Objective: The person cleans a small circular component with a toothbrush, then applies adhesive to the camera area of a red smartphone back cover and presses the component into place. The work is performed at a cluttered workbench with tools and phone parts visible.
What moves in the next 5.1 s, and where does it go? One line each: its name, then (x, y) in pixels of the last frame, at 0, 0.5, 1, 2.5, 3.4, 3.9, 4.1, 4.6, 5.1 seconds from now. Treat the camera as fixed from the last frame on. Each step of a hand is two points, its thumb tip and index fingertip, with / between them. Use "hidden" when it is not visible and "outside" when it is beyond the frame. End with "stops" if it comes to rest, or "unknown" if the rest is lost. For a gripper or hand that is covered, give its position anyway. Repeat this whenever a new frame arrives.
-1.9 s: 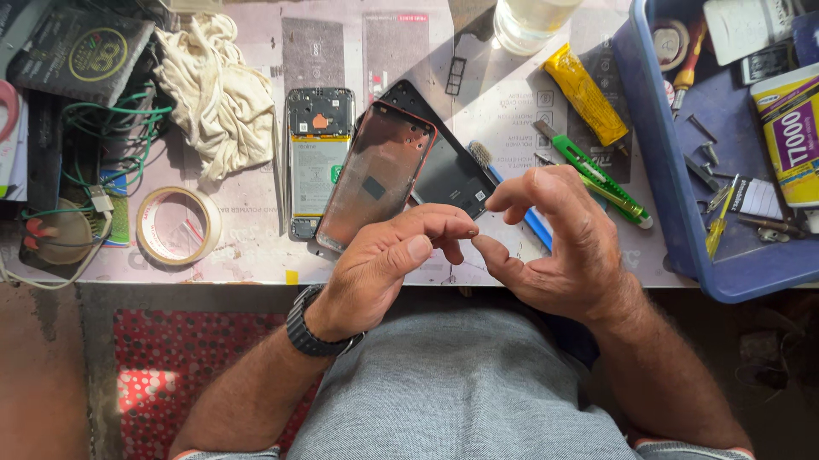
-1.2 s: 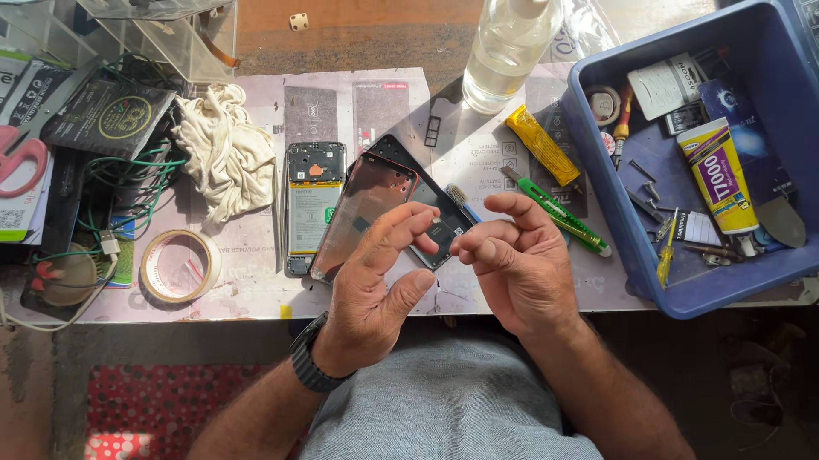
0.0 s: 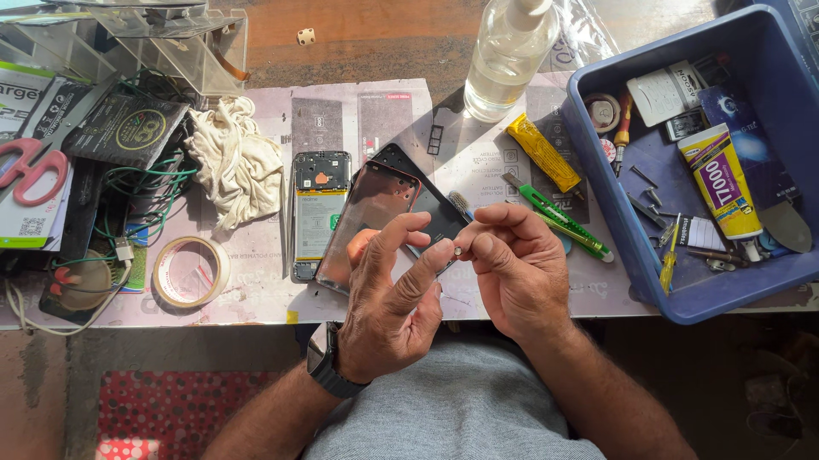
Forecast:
small circular camera lens component: (458, 252) (457, 250) (459, 251) (395, 278) (403, 289) (418, 292) (418, 293) (420, 296) (426, 299)
left hand: (429, 287)/(451, 244) (429, 292)/(450, 243) (434, 295)/(452, 244) (408, 288)/(391, 269) (411, 302)/(404, 281) (418, 300)/(418, 286) (420, 300)/(418, 286) (420, 306)/(420, 291) (426, 307)/(426, 294)
right hand: (488, 244)/(482, 214) (455, 270)/(460, 235) (460, 267)/(462, 239) (465, 293)/(463, 258) (450, 292)/(447, 274) (427, 295)/(425, 273) (425, 295)/(423, 277) (446, 292)/(437, 277) (434, 296)/(432, 283)

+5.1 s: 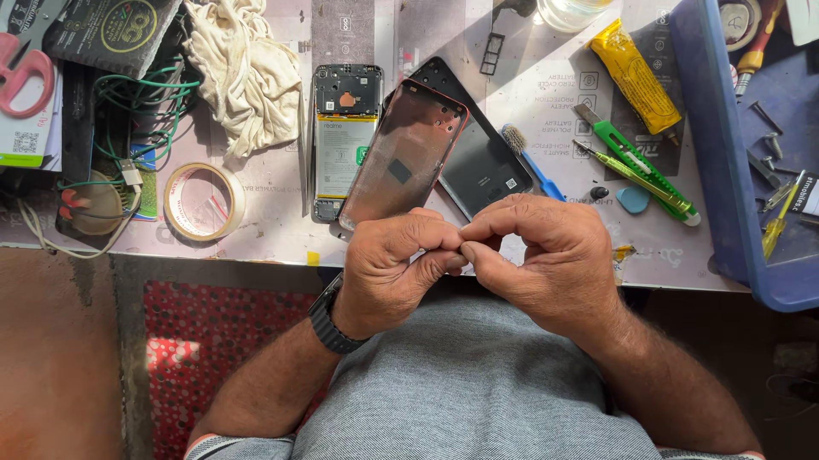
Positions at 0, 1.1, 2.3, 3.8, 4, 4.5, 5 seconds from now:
right hand: (471, 248)/(470, 234) (477, 250)/(471, 239) (511, 237)/(501, 229) (483, 271)/(466, 258) (502, 259)/(494, 234) (466, 260)/(472, 251) (488, 250)/(483, 241)

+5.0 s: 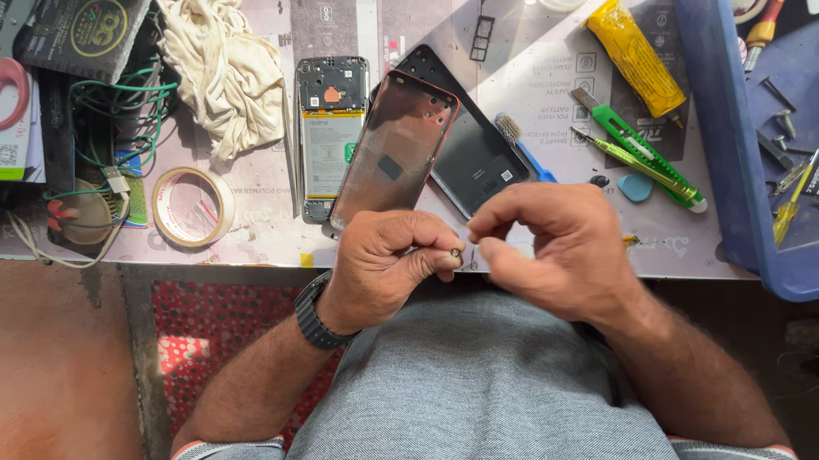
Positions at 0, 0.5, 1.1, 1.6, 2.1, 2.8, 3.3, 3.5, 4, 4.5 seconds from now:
small circular camera lens component: (456, 253) (443, 262) (437, 256) (431, 246) (428, 234) (436, 229) (439, 231) (439, 230) (447, 231) (474, 225)
left hand: (453, 256)/(455, 250) (438, 268)/(444, 253) (431, 266)/(437, 250) (423, 262)/(429, 240) (414, 272)/(421, 230) (418, 265)/(430, 217) (421, 268)/(432, 220) (422, 269)/(434, 221) (426, 275)/(439, 220) (444, 288)/(439, 244)
right hand: (485, 244)/(480, 235) (486, 270)/(488, 260) (485, 256)/(471, 241) (483, 260)/(474, 243) (442, 255)/(458, 238) (442, 232)/(452, 219) (442, 235)/(451, 221) (444, 232)/(452, 221) (448, 232)/(462, 225) (467, 226)/(486, 222)

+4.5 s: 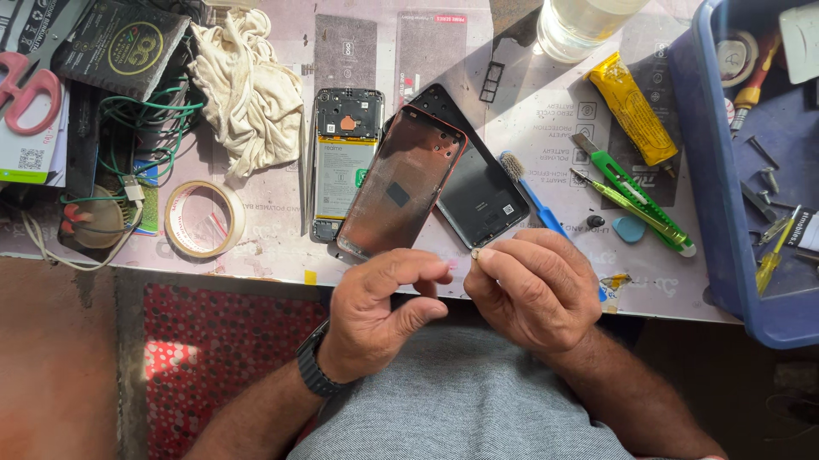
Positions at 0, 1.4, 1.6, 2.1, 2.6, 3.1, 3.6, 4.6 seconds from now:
small circular camera lens component: (475, 254) (471, 268) (472, 269) (466, 273) (458, 272) (441, 265) (422, 260) outside
blue toothbrush: (553, 224) (553, 224) (553, 224) (553, 224) (553, 224) (553, 224) (553, 224) (664, 57)
left hand: (442, 313)/(440, 270) (464, 286)/(459, 263) (467, 285)/(464, 263) (461, 285)/(464, 266) (452, 284)/(457, 266) (439, 278)/(439, 257) (424, 268)/(419, 253) outside
right hand: (467, 255)/(487, 252) (458, 276)/(480, 266) (455, 281)/(480, 266) (451, 282)/(476, 269) (459, 272)/(485, 267) (481, 253)/(495, 248) (557, 235)/(571, 225) (645, 62)/(672, 10)

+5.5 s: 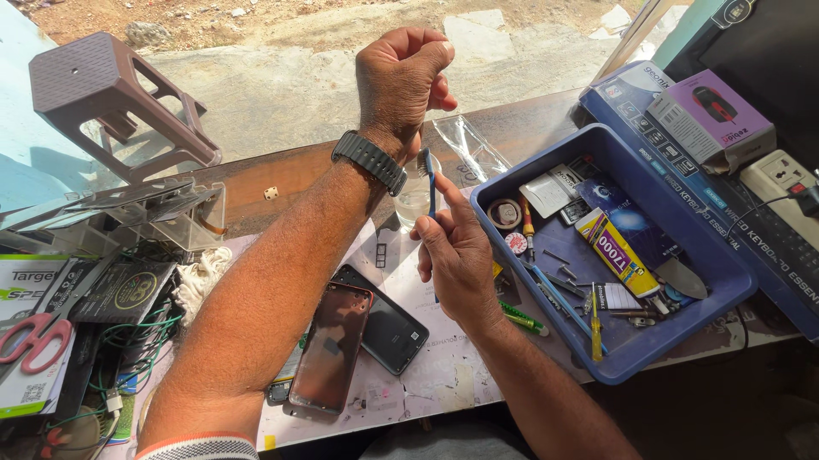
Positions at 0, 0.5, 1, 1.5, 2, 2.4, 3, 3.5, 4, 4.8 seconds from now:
small circular camera lens component: hidden hidden hidden (390, 345) (384, 380) (382, 380) (383, 376) (383, 376) (383, 377) (385, 383)
blue toothbrush: (434, 220) (431, 217) (437, 217) (469, 377) (449, 393) (448, 393) (448, 384) stops
left hand: (447, 45)/(447, 41) (455, 64)/(455, 64) (464, 49)/(464, 49) (392, 351)/(388, 339) (386, 390)/(385, 378) (380, 389)/(385, 378) (379, 384)/(383, 373) (379, 384)/(382, 373) (380, 386)/(383, 373) (380, 391)/(383, 377)
right hand: (424, 220)/(436, 174) (422, 222)/(435, 177) (426, 210)/(438, 167) (466, 394)/(457, 336) (440, 409)/(419, 378) (447, 403)/(417, 379) (444, 394)/(417, 371) (450, 402)/(419, 380) (452, 391)/(425, 367) (452, 397)/(423, 374)

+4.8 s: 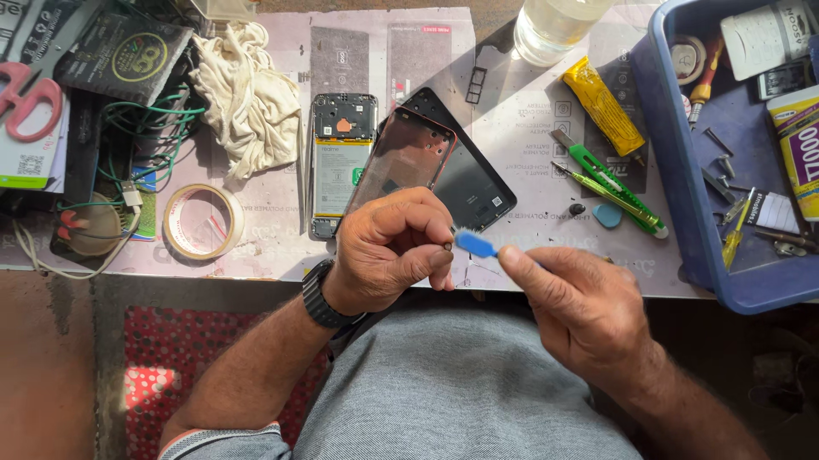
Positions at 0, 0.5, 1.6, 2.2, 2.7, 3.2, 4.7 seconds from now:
small circular camera lens component: (449, 247) (450, 245) (432, 243) (420, 240) (411, 250) (405, 248) hidden
blue toothbrush: (532, 267) (536, 259) (566, 263) (559, 231) (551, 229) (544, 216) hidden
left hand: (443, 254)/(446, 239) (445, 254)/(450, 240) (426, 253)/(427, 238) (414, 251)/(416, 236) (404, 258)/(409, 248) (401, 256)/(403, 246) (396, 173)/(391, 163)
right hand: (519, 276)/(502, 248) (520, 269)/(505, 246) (550, 271)/(562, 230) (547, 235)/(561, 218) (539, 229)/(553, 212) (511, 241)/(538, 219) (472, 165)/(481, 146)

